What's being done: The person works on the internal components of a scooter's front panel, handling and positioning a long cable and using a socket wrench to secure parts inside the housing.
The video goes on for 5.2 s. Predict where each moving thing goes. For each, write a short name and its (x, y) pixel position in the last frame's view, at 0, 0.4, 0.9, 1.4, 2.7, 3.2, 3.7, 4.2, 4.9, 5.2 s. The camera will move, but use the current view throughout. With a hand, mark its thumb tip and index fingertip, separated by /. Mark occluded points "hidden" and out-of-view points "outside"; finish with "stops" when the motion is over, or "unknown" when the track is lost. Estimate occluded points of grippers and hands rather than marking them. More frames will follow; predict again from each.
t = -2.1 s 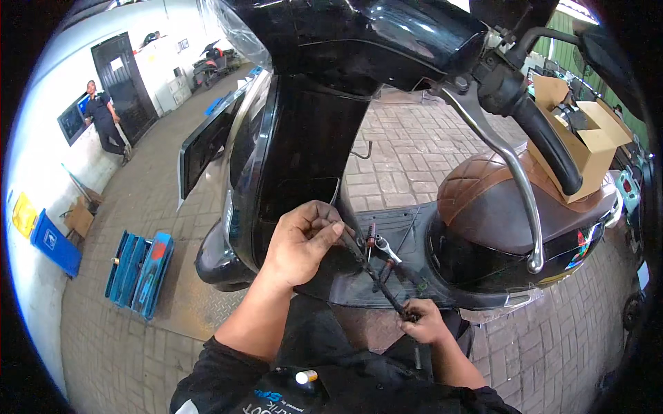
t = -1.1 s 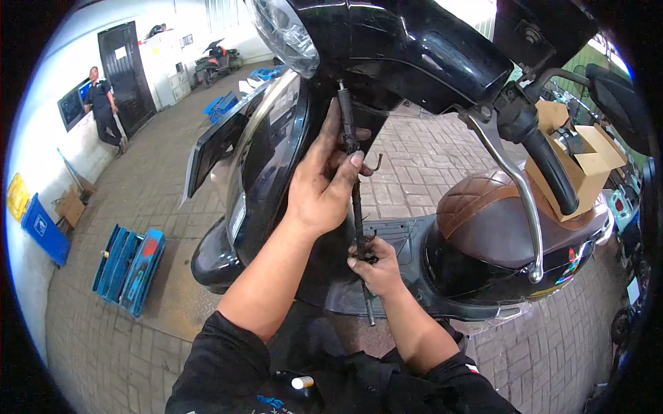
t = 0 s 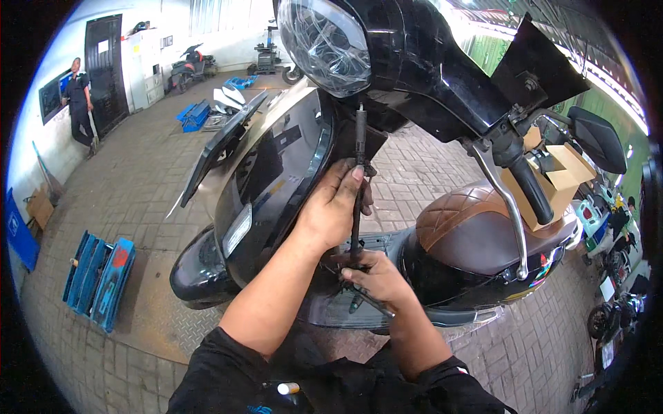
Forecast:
long black T-handle socket wrench: (358, 197) (357, 191) (352, 183) (357, 182) (339, 211) (329, 198) (327, 190) (330, 192) (336, 192) (336, 191)
left hand: (359, 168)/(369, 175) (362, 165)/(365, 170) (358, 163)/(365, 160) (362, 167)/(361, 163) (355, 214)/(348, 171) (339, 134)/(321, 99) (339, 133)/(319, 96) (346, 134)/(323, 96) (344, 133)/(317, 95) (341, 130)/(315, 92)
right hand: (342, 272)/(336, 260) (344, 269)/(345, 269) (340, 245)/(333, 250) (348, 246)/(353, 249) (324, 282)/(345, 250) (324, 276)/(319, 268) (329, 264)/(321, 261) (331, 265)/(320, 267) (337, 265)/(333, 260) (335, 265)/(332, 259)

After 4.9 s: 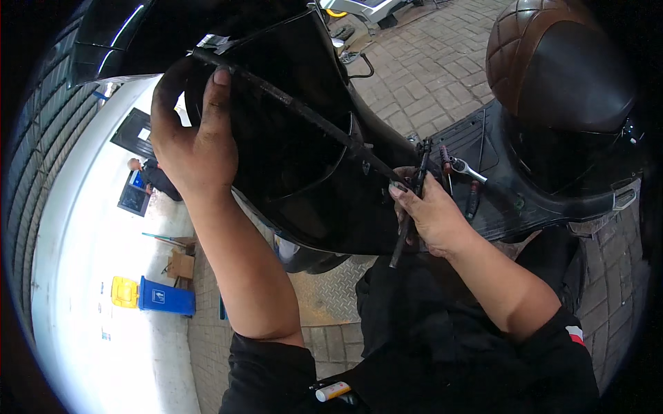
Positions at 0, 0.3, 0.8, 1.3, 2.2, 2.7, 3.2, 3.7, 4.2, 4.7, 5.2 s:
long black T-handle socket wrench: (306, 114) (306, 113) (300, 105) (303, 99) (335, 94) (341, 100) (341, 97) (341, 93) (342, 91) (338, 98) (346, 93)
left hand: (223, 73)/(190, 69) (218, 73)/(186, 70) (218, 74)/(186, 69) (349, 136)/(362, 120) (357, 135)/(347, 132) (352, 132)/(342, 129) (349, 127)/(341, 125) (350, 134)/(341, 113) (346, 133)/(340, 104) (369, 125)/(360, 120) (366, 118)/(360, 113)
right hand: (388, 187)/(394, 179) (386, 188)/(393, 178) (383, 175)/(389, 172) (397, 182)/(395, 187) (438, 181)/(424, 193) (430, 187)/(424, 192) (429, 195)/(430, 174) (449, 187)/(457, 160) (454, 166)/(438, 188) (436, 181)/(427, 211) (444, 185)/(434, 193)

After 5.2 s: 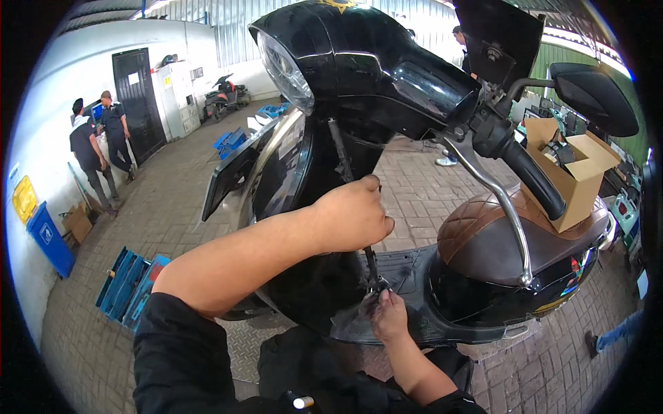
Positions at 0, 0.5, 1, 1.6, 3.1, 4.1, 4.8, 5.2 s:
long black T-handle socket wrench: (355, 202) (361, 205) (365, 204) (367, 205) (362, 203) (348, 217) (352, 217) (354, 209)
left hand: (369, 229)/(367, 224) (371, 219)/(368, 216) (376, 227)/(376, 223) (374, 237)/(374, 231) (368, 248)/(356, 225) (360, 221)/(347, 206) (367, 212)/(352, 201) (376, 216)/(362, 209)
right hand: (381, 290)/(369, 294) (393, 280)/(371, 289) (400, 275)/(386, 299) (398, 277)/(382, 292) (387, 282)/(373, 285) (364, 286)/(357, 283) (353, 289)/(353, 287) (367, 285)/(368, 292)

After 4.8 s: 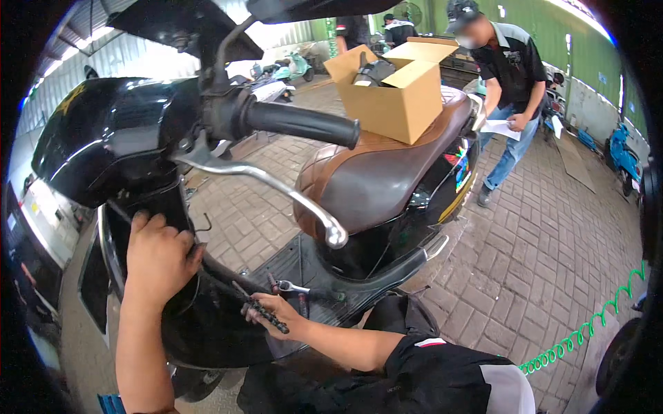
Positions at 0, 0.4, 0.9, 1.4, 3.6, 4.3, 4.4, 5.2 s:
long black T-handle socket wrench: (197, 259) (196, 250) (192, 247) (198, 247) (203, 262) (344, 288) (364, 292) (372, 303)
left hand: (198, 250)/(181, 248) (206, 249)/(192, 250) (209, 244)/(191, 244) (214, 248)/(192, 244) (208, 238)/(186, 236) (285, 319)/(277, 306) (294, 320)/(287, 313) (298, 309)/(294, 309)
right hand: (248, 315)/(247, 312) (258, 304)/(265, 308) (266, 312)/(264, 297) (268, 304)/(264, 291) (246, 297)/(254, 304) (383, 315)/(384, 309) (401, 319)/(402, 314) (410, 321)/(413, 320)

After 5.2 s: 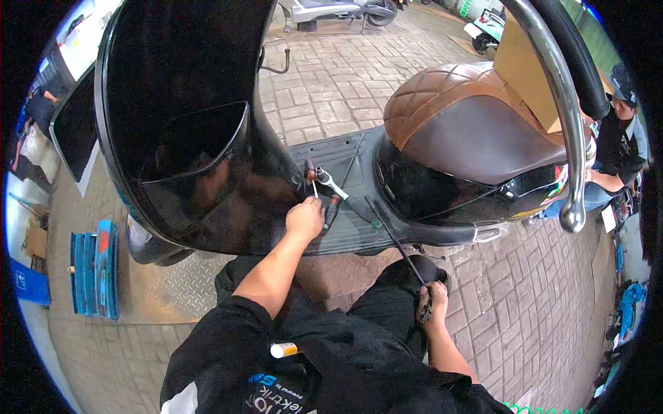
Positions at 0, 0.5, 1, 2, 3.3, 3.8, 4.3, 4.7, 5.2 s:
long black T-handle socket wrench: (400, 246) (396, 244) (393, 244) (394, 248) (397, 286) (398, 283) (402, 269) (394, 262) (402, 336)
red-handled screwdriver: (312, 177) (312, 177) (311, 182) (322, 205) (351, 214) (351, 214) (351, 214) hidden hidden
left hand: (323, 209)/(318, 207) (333, 236)/(326, 219) (326, 213)/(315, 198) (334, 247)/(327, 228) (271, 154)/(270, 149) (276, 156)/(274, 152) (310, 141)/(307, 136) (338, 243)/(335, 233) (175, 385)/(183, 371)
right hand: (423, 288)/(425, 289) (420, 286)/(423, 287) (420, 285)/(423, 287) (419, 282)/(422, 284) (404, 320)/(412, 321) (405, 322)/(412, 324) (411, 297)/(415, 299) (413, 284)/(417, 283) (443, 353)/(446, 347)

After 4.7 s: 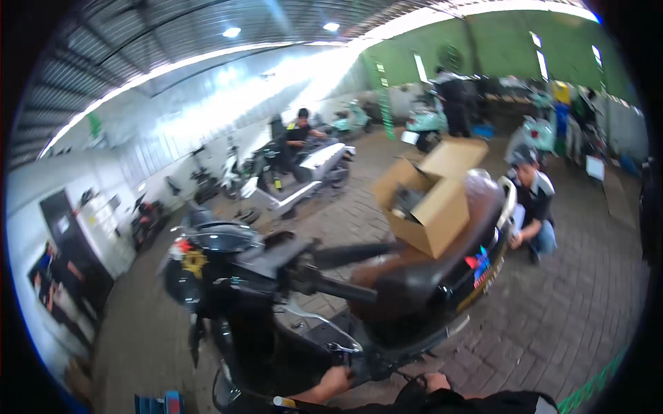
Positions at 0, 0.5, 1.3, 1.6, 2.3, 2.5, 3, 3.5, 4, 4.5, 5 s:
long black T-handle socket wrench: (399, 375) (413, 413) outside (140, 410) (115, 304) (133, 291) (169, 240) (190, 220) (208, 216) (252, 200) (284, 197)
left hand: (352, 377)/(349, 373) outside unknown
right hand: (418, 381)/(422, 380) (446, 411)/(450, 408) outside (155, 398)/(161, 407) (139, 311)/(139, 316) (153, 300)/(153, 306) (177, 260)/(178, 267) (182, 224)/(181, 220) (205, 211)/(200, 211) (254, 205)/(255, 204) (281, 206)/(279, 206)

